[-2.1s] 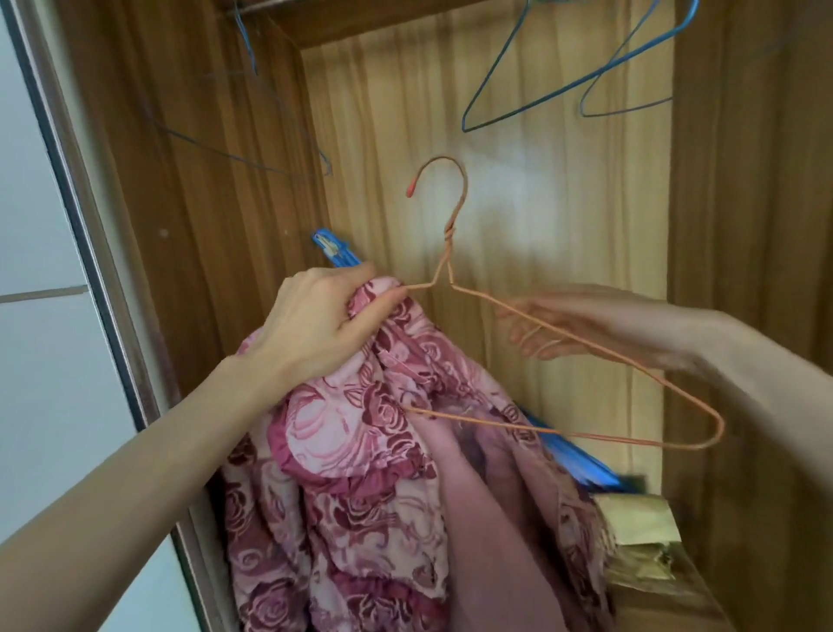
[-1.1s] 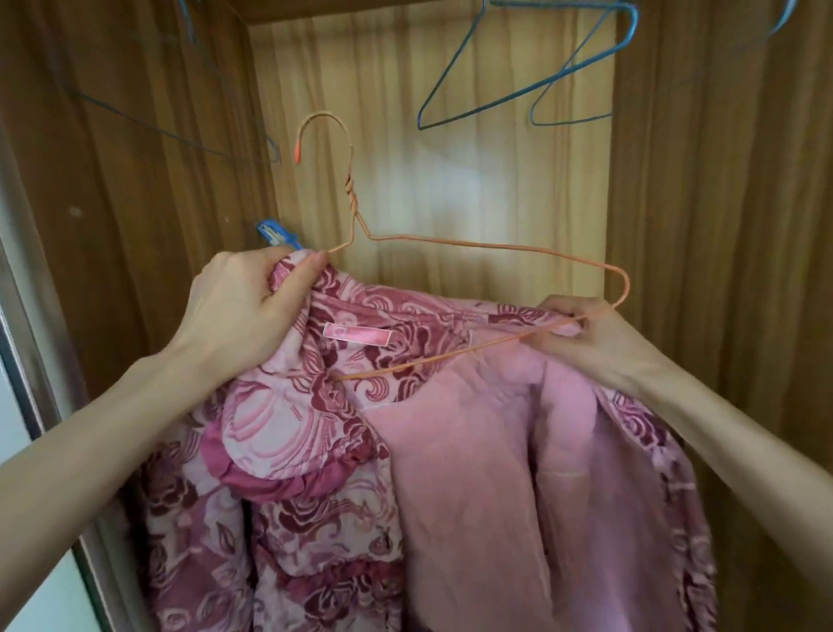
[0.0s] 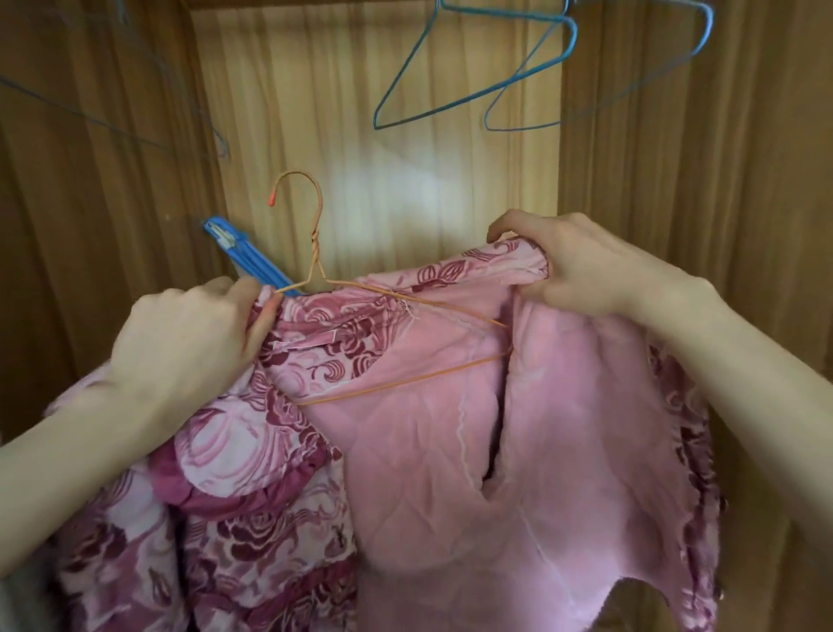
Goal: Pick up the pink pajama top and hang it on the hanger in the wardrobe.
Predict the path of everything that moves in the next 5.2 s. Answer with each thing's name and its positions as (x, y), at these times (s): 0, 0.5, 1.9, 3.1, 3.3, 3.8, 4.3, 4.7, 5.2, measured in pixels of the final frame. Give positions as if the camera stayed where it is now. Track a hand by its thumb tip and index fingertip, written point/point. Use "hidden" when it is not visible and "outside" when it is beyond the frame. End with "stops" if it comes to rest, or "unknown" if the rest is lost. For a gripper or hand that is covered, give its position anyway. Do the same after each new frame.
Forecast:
pink floral pajama top: (384, 456) (357, 444) (430, 354) (387, 223) (377, 208) (390, 205) (375, 238) (370, 272) (370, 272)
orange wire hanger: (319, 276) (340, 234) (355, 91) outside outside outside outside outside hidden
left hand: (275, 294)/(237, 312) (297, 254)/(265, 280) (346, 123)/(322, 148) outside (303, 16)/(271, 11) (315, 39)/(291, 41) (321, 74)/(302, 63) (334, 177)/(310, 123) (374, 407)/(365, 339)
right hand: (525, 286)/(496, 247) (467, 275)/(477, 282) (420, 144)/(467, 148) outside outside outside (320, 26)/(360, 1) (368, 141)/(399, 64) (458, 442)/(516, 368)

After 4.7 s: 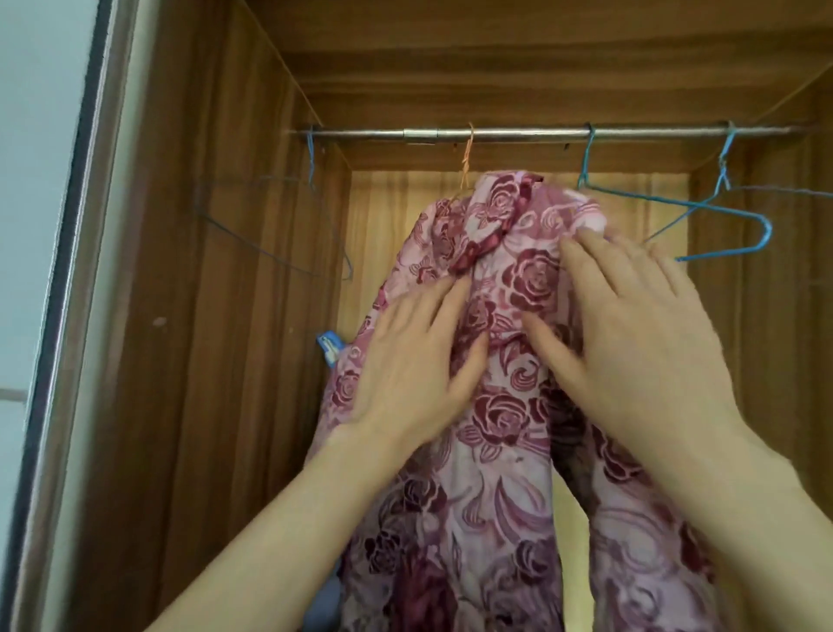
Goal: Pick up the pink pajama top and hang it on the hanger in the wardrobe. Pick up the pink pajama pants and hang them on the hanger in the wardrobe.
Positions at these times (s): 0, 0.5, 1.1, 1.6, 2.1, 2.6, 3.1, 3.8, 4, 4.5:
left hand: (481, 335)/(461, 279) outside/(501, 544) unknown
right hand: (531, 311)/(574, 242) outside unknown

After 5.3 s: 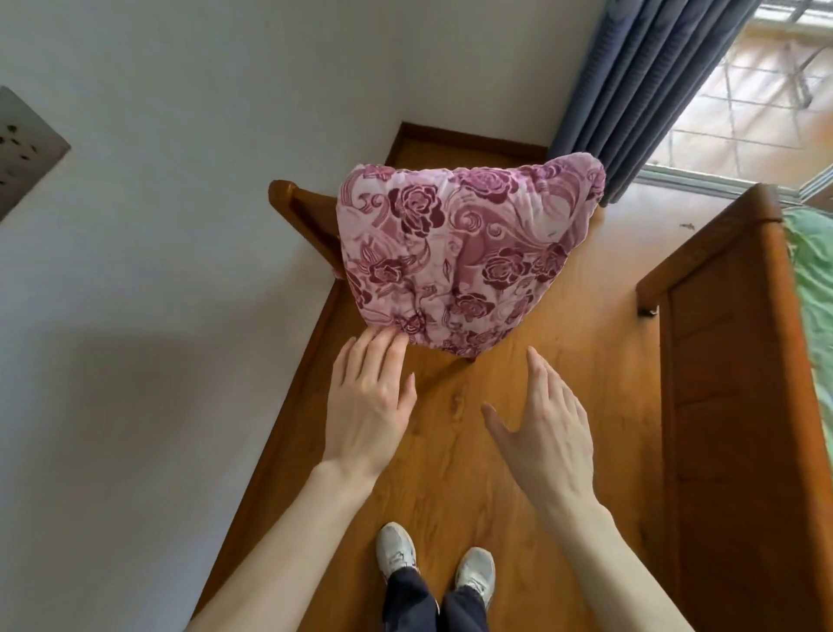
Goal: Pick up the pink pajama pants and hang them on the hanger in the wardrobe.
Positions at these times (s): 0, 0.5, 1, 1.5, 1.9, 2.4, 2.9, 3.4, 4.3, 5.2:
pink floral pajama pants: (462, 250) (461, 250) (465, 287) (496, 310) (547, 288) (548, 173) outside outside hidden hidden
left hand: (408, 372)/(398, 334) (402, 317)/(374, 293) (389, 335)/(379, 325) (423, 426)/(435, 342) (438, 223)/(435, 115) outside unknown
right hand: (483, 403)/(535, 352) (485, 314)/(526, 273) (515, 359)/(524, 333) (530, 492)/(613, 345) (602, 413)/(698, 325) (782, 200)/outside unknown

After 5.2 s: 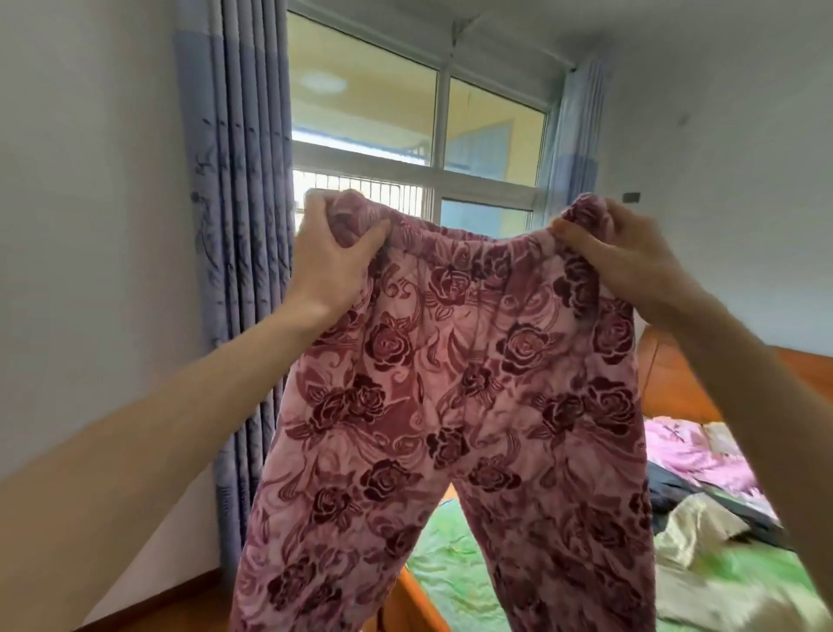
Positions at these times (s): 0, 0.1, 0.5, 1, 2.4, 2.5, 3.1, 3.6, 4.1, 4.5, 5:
pink floral pajama pants: (462, 417) (490, 415) (608, 432) (700, 487) hidden hidden hidden hidden hidden hidden hidden
left hand: (387, 225)/(357, 213) (429, 222)/(404, 206) (545, 253)/(527, 238) (611, 304)/(578, 308) unknown
right hand: (554, 219)/(559, 221) (601, 220)/(611, 228) (731, 263)/(752, 250) outside unknown

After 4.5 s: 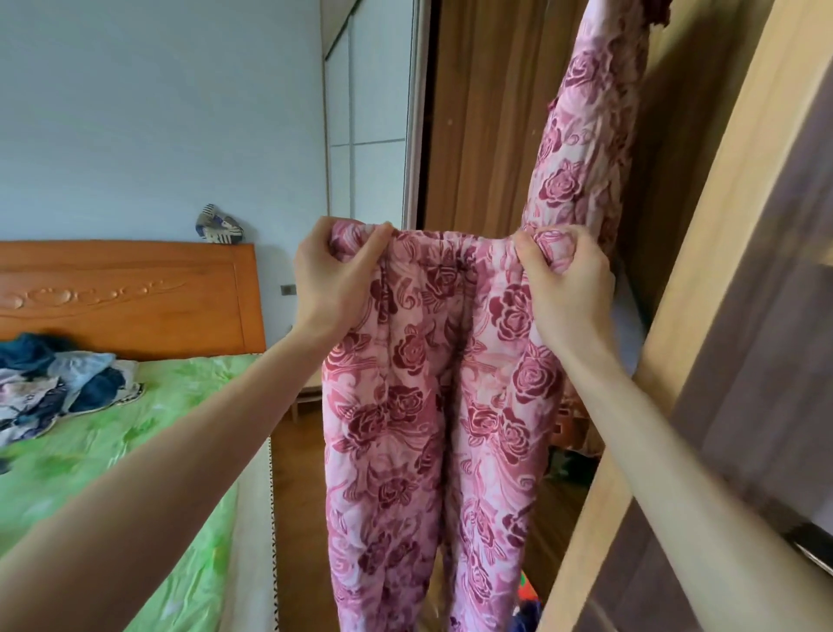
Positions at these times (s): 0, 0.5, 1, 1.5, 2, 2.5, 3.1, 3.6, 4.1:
pink floral pajama pants: (442, 417) (448, 341) (454, 283) (489, 254) (503, 224) (512, 211) (498, 190) (481, 194) (488, 230)
blue wire hanger: outside outside outside outside outside outside outside outside (645, 109)
left hand: (388, 227)/(368, 243) (415, 208)/(403, 215) (432, 177)/(428, 184) (457, 151)/(457, 157) (485, 130)/(493, 138) (511, 95)/(522, 104) (510, 85)/(522, 97) (494, 95)/(510, 106) (508, 133)/(525, 139)
right hand: (523, 231)/(538, 236) (524, 219)/(544, 221) (530, 173)/(540, 184) (570, 135)/(578, 150) (574, 94)/(595, 120) (587, 107)/(608, 111) outside outside (627, 81)/(610, 107)

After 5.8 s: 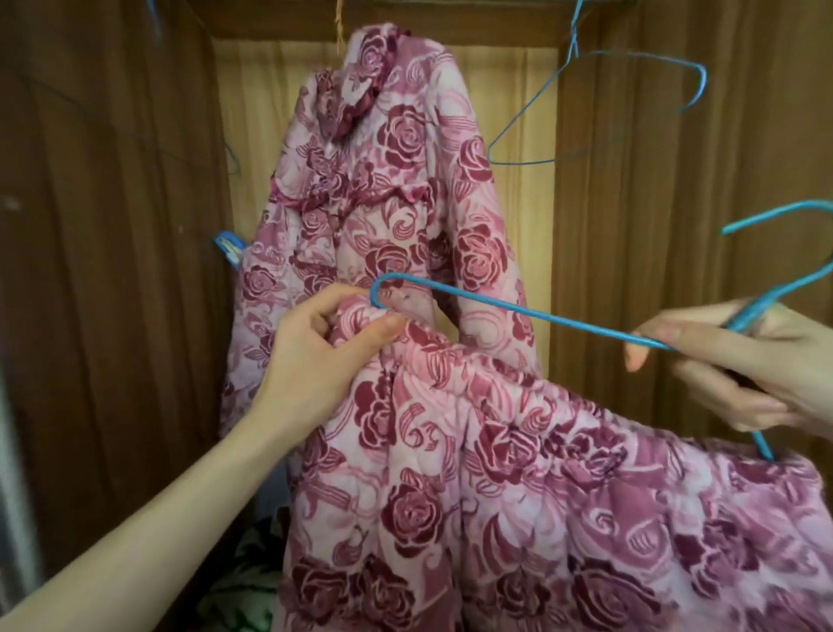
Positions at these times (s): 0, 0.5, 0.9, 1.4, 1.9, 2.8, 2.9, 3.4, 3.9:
pink floral pajama pants: hidden hidden hidden (487, 557) (520, 561) outside outside outside (803, 339)
blue wire hanger: hidden hidden hidden (469, 355) (489, 329) outside outside (751, 250) (664, 100)

